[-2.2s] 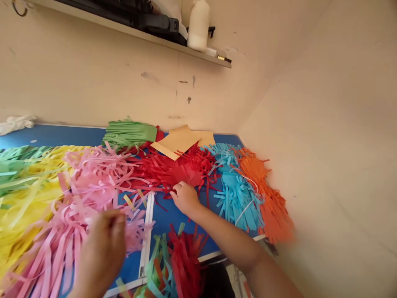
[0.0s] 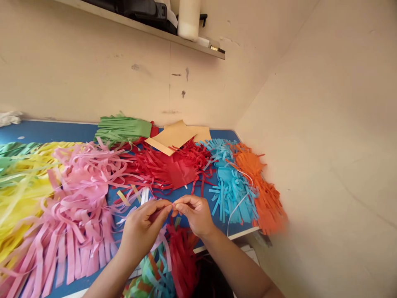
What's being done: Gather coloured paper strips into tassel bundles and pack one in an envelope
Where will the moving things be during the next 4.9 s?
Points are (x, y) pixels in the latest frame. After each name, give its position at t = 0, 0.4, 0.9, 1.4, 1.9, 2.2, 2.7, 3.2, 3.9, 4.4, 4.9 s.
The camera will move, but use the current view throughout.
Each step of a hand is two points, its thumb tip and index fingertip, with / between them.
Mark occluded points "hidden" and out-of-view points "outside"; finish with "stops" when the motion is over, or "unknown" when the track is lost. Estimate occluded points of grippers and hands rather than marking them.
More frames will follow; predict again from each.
pink paper tassel: (159, 232) (157, 224) (158, 228) (159, 230) (159, 226) (155, 224) (155, 221) (156, 220) (152, 240) (157, 243) (163, 245)
white string: (241, 200) (241, 200) (241, 200) (241, 200) (241, 200) (241, 200) (241, 200) (241, 200) (239, 200) (243, 198) (235, 208)
left hand: (170, 207)/(172, 208) (170, 212)/(172, 211) (169, 213)/(170, 212) (171, 214)/(170, 216) (171, 216)/(175, 215) (169, 216)/(171, 211) (167, 218)/(173, 218) (169, 217)/(175, 218) (165, 220)/(162, 218) unknown
right hand: (175, 205)/(173, 206) (174, 208)/(171, 209) (176, 210)/(177, 202) (174, 213)/(173, 208) (175, 212)/(174, 215) (177, 209)/(175, 212) (176, 214)/(174, 216) (177, 215)/(174, 219) (243, 198)/(241, 200) (247, 170)/(244, 169) (225, 185)/(223, 188)

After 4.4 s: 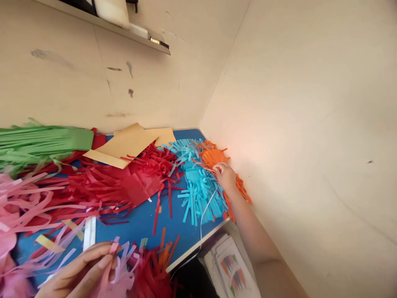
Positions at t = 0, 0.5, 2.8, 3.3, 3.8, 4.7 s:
pink paper tassel: (109, 289) (116, 290) outside stops
white string: (212, 197) (202, 213) (197, 223) stops
right hand: (213, 168)/(210, 168) (190, 190)/(189, 194) unknown

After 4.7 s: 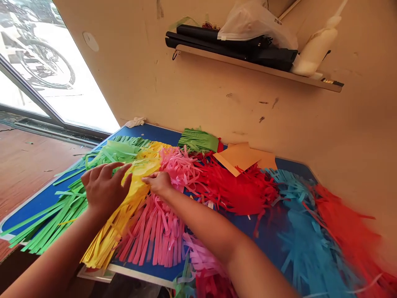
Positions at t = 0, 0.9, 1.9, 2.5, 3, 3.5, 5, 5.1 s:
yellow fringed paper sheet: (136, 179) (139, 177) (138, 181) (140, 182) (138, 184) (138, 186) (218, 204) (215, 212)
left hand: (132, 175)/(130, 170) (135, 177)/(137, 178) (138, 180)/(140, 178) (146, 188)/(141, 185) (139, 184)/(137, 184) (138, 178)/(134, 182) (229, 226)/(234, 221) (233, 232)/(238, 231)
right hand: (135, 177)/(142, 181) (149, 183)/(149, 177) (136, 179)/(144, 184) (140, 178)/(145, 185) (139, 179)/(143, 185) (144, 182)/(143, 186) unknown

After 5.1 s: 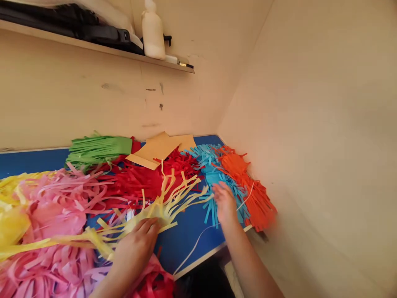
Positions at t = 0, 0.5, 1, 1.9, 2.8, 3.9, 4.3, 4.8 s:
yellow fringed paper sheet: (149, 219) (162, 230) (158, 231) (162, 232) (163, 227) (160, 224) stops
left hand: (153, 230)/(161, 225) (159, 248)/(172, 241) (105, 242)/(99, 228) (150, 234)/(147, 247) (151, 236)/(152, 233) (148, 228)/(143, 240) (148, 228)/(147, 229) (152, 228)/(153, 233)
right hand: (220, 187)/(215, 179) (184, 236)/(176, 224) (177, 237)/(175, 237) (168, 219)/(175, 221) (168, 214)/(172, 207) (170, 213)/(176, 215) (174, 208)/(177, 206) (162, 225)/(165, 221)

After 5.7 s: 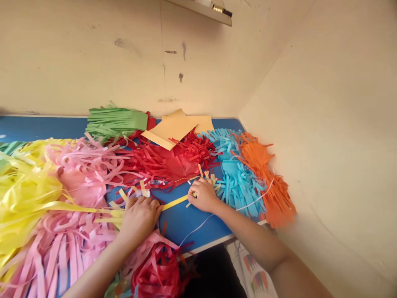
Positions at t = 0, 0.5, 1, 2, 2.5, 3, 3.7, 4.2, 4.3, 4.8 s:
yellow fringed paper sheet: (174, 203) (172, 204) (173, 203) (175, 207) (175, 207) (163, 224) (144, 233) (103, 231) (102, 212) (138, 209)
left hand: (161, 204)/(156, 211) (162, 207)/(165, 211) (167, 207)/(168, 209) (164, 211)/(161, 214) (169, 213)/(174, 212) (149, 231)/(161, 226) (144, 228)/(149, 218) (70, 225)/(83, 221) (101, 216)/(111, 215) (152, 197)/(154, 197)
right hand: (188, 195)/(191, 197) (179, 202)/(181, 204) (177, 200)/(180, 200) (187, 202)/(191, 201) (179, 206)/(181, 207) (159, 224)/(161, 229) (138, 218)/(146, 215) (162, 182)/(161, 182) (164, 182)/(164, 182) (169, 178)/(165, 178)

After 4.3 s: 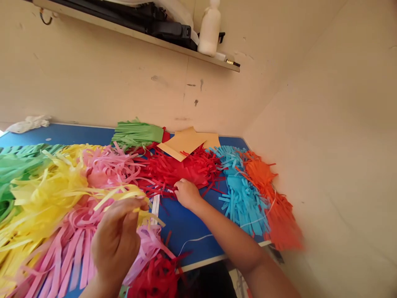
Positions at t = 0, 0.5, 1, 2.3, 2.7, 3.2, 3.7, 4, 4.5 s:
yellow fringed paper sheet: (135, 205) (153, 211) (165, 207) (157, 219) (164, 220) (166, 222) (166, 225) (166, 222) (168, 225)
left hand: (135, 208)/(140, 209) (167, 202)/(167, 202) (178, 183)/(177, 187) (161, 196)/(158, 195) (175, 217)/(175, 216) (177, 219)/(179, 220) (182, 223)/(184, 223) (180, 221)/(180, 220) (181, 222)/(181, 225)
right hand: (174, 191)/(173, 191) (179, 187)/(176, 187) (178, 183)/(176, 184) (171, 196)/(168, 195) (179, 215)/(182, 206) (183, 215)/(187, 210) (185, 218)/(185, 217) (187, 217)/(187, 217) (186, 219)/(186, 220)

